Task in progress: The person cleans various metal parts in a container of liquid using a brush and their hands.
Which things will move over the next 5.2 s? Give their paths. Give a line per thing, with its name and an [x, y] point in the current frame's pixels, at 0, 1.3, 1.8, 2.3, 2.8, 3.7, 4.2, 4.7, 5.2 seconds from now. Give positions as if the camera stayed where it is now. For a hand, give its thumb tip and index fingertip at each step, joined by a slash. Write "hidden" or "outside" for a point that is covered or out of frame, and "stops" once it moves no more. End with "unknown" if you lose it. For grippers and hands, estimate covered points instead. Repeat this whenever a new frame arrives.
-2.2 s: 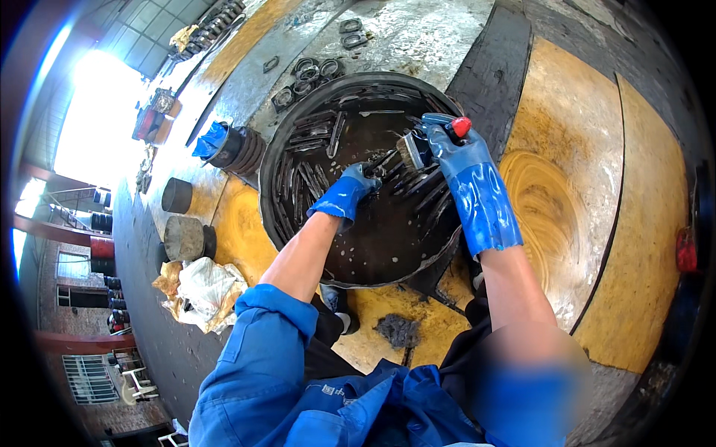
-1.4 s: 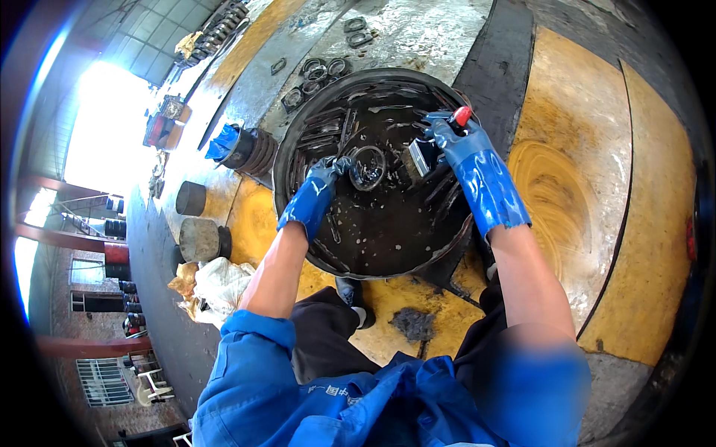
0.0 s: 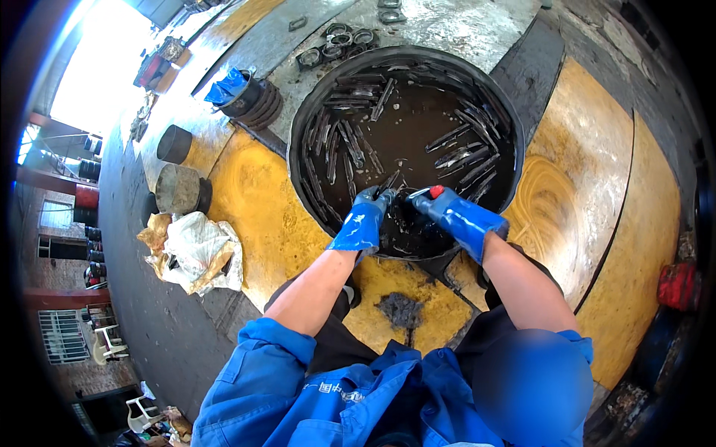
paintbrush with red-tipped handle: [423, 197] [424, 188] [417, 197] [407, 218] [428, 193] [432, 189] [417, 200] [414, 213] [410, 199]
square metal flange plate with ring collar: [390, 188] [388, 193] [391, 191] [398, 194] [406, 187] [407, 187] [404, 187] [397, 189] [393, 181]
left hand: [392, 192]/[389, 194] [386, 193]/[374, 192] [392, 193]/[381, 190] [392, 214]/[392, 204] [413, 189]/[402, 177] [408, 190]/[402, 179] [404, 192]/[397, 187] [396, 207]/[390, 198] [400, 195]/[388, 190]
right hand: [410, 202]/[406, 202] [415, 188]/[410, 189] [411, 205]/[405, 200] [416, 225]/[409, 217] [421, 199]/[416, 199] [425, 195]/[423, 199] [413, 206]/[411, 201] [421, 216]/[409, 205] [412, 204]/[408, 194]

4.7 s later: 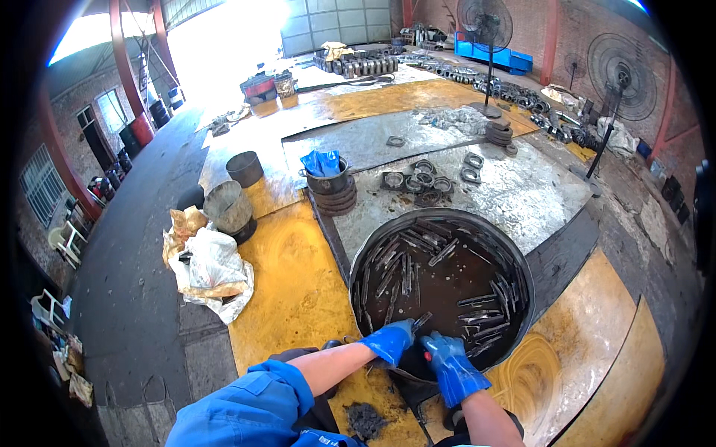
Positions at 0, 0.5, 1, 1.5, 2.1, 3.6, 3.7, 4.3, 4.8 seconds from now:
paintbrush with red-tipped handle: [426, 348] [430, 336] [438, 335] [435, 337] [444, 331] [446, 331] [446, 332] [425, 352] [436, 336]
square metal flange plate with ring collar: [421, 324] [421, 317] [424, 326] [427, 322] [439, 317] [419, 325] [422, 330] [419, 333] [429, 328]
left hand: [413, 337]/[410, 329] [422, 330]/[413, 322] [419, 335]/[421, 324] [432, 339]/[431, 310] [430, 334]/[431, 314] [395, 353]/[401, 347] [392, 351]/[401, 346] [413, 338]/[409, 337] [415, 344]/[417, 329]
right hand: [431, 352]/[425, 340] [430, 340]/[430, 331] [431, 341]/[430, 341] [434, 340]/[438, 333] [440, 334]/[444, 331] [435, 337]/[436, 336] [436, 338]/[437, 337] [428, 356]/[425, 347] [431, 341]/[431, 338]

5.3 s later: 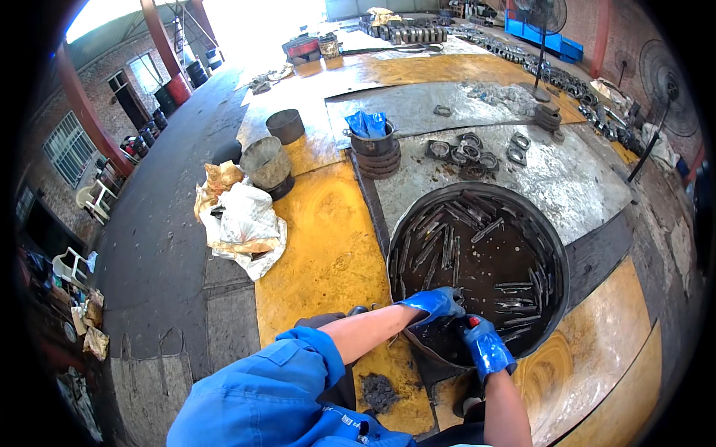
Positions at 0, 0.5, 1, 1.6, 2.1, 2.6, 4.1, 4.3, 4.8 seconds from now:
paintbrush with red-tipped handle: [467, 320] [462, 321] [460, 328] [472, 317] [467, 321] [461, 329] [479, 317] [472, 320] [448, 327]
square metal flange plate with ring collar: [459, 302] [460, 298] [456, 299] [466, 294] [464, 295] [457, 290] [456, 303] [454, 300] [441, 298]
left hand: [460, 315]/[458, 306] [459, 307]/[460, 290] [459, 306]/[456, 291] [460, 305]/[460, 289] [457, 306]/[458, 291] [452, 306]/[451, 296] [457, 304]/[448, 302] [464, 305]/[456, 302] [439, 315]/[436, 306]
right hand: [458, 325]/[460, 322] [461, 324]/[464, 316] [464, 332]/[462, 317] [465, 320]/[465, 314] [465, 324]/[467, 315] [466, 332]/[460, 317] [472, 314]/[467, 316] [468, 316]/[464, 315] [455, 336]/[451, 321]

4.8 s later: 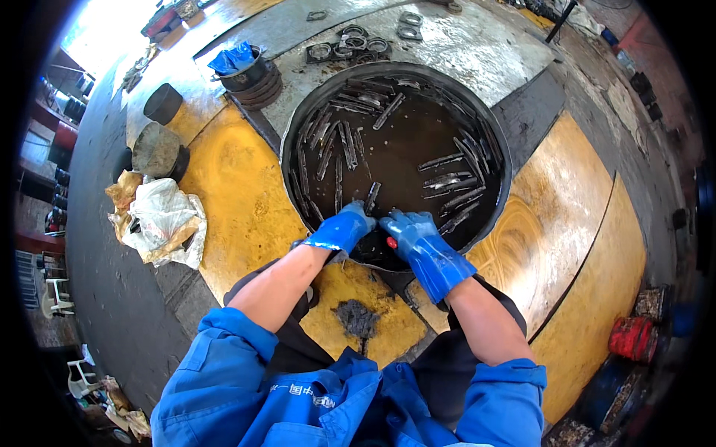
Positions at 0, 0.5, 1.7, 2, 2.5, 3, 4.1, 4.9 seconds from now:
paintbrush with red-tipped handle: [388, 231] [392, 228] [433, 168] [444, 178] [417, 191] [385, 198] [439, 176] [423, 194]
square metal flange plate with ring collar: [371, 201] [378, 203] [383, 186] [383, 169] [367, 157] [364, 167] [382, 170] [360, 159]
left hand: [377, 220]/[370, 211] [380, 223]/[374, 212] [366, 179]/[370, 174] [356, 162]/[360, 157] [342, 151]/[352, 148] [351, 164]/[354, 160] [348, 155]/[367, 151] [328, 146]/[344, 138]
right hand: [399, 238]/[388, 223] [394, 232]/[392, 224] [438, 171]/[434, 162] [449, 171]/[442, 169] [420, 184]/[416, 182] [392, 207]/[391, 194] [458, 171]/[448, 168] [429, 189]/[424, 185]

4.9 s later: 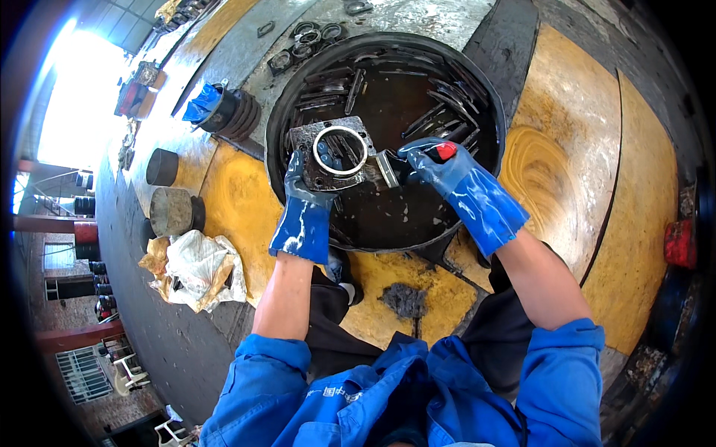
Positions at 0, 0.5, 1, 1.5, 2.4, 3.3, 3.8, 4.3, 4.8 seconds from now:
paintbrush with red-tipped handle: [406, 162] [417, 144] [411, 182] [403, 181] [394, 177] [391, 188] [388, 169] [390, 170] [395, 187]
square metal flange plate with ring collar: [336, 152] [376, 186] [398, 215] [384, 201] [380, 202] [375, 209] [369, 198] [369, 194] [369, 212]
left hand: [301, 153]/[311, 139] [358, 170]/[368, 163] [385, 224]/[401, 205] [379, 216]/[376, 179] [373, 186]/[381, 192] [365, 196]/[366, 195] [363, 213]/[366, 192] [360, 214]/[363, 204] [368, 210]/[360, 207]
right hand: [409, 156]/[404, 153] [420, 143]/[419, 139] [412, 179]/[411, 178] [404, 182]/[410, 184] [395, 177]/[398, 178] [389, 183]/[384, 182] [388, 157]/[385, 159] [388, 167]/[392, 168] [393, 189]/[398, 190]

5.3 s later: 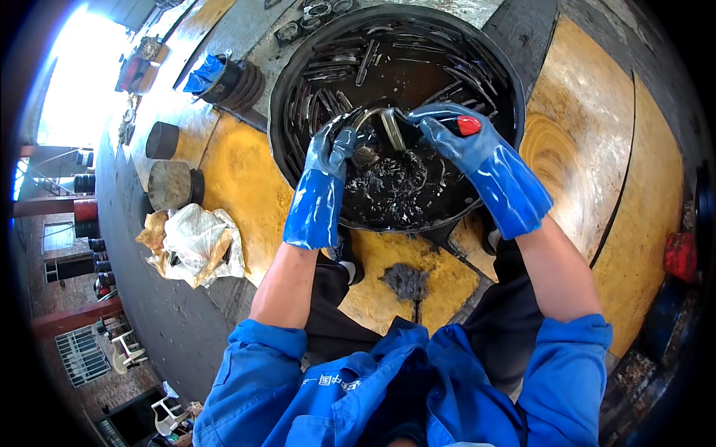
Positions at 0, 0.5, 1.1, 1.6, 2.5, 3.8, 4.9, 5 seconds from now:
paintbrush with red-tipped handle: [412, 127] [407, 136] [401, 145] [399, 133] [423, 103] [415, 141] [426, 149] [428, 146]
square metal flange plate with ring collar: [367, 134] [373, 124] [368, 125] [359, 120] [353, 122] [381, 126] [394, 130] [392, 131]
left hand: [351, 131]/[352, 120] [353, 122]/[346, 104] [346, 120]/[342, 105] [332, 114]/[340, 107] [319, 114]/[333, 107] [369, 124]/[369, 113] [387, 129]/[376, 116] [387, 129]/[377, 117]
right hand: [422, 129]/[415, 124] [415, 127]/[410, 125] [408, 139]/[401, 134] [411, 141]/[401, 127] [434, 110]/[427, 98] [424, 132]/[416, 127] [426, 150]/[419, 140] [431, 147]/[424, 138]

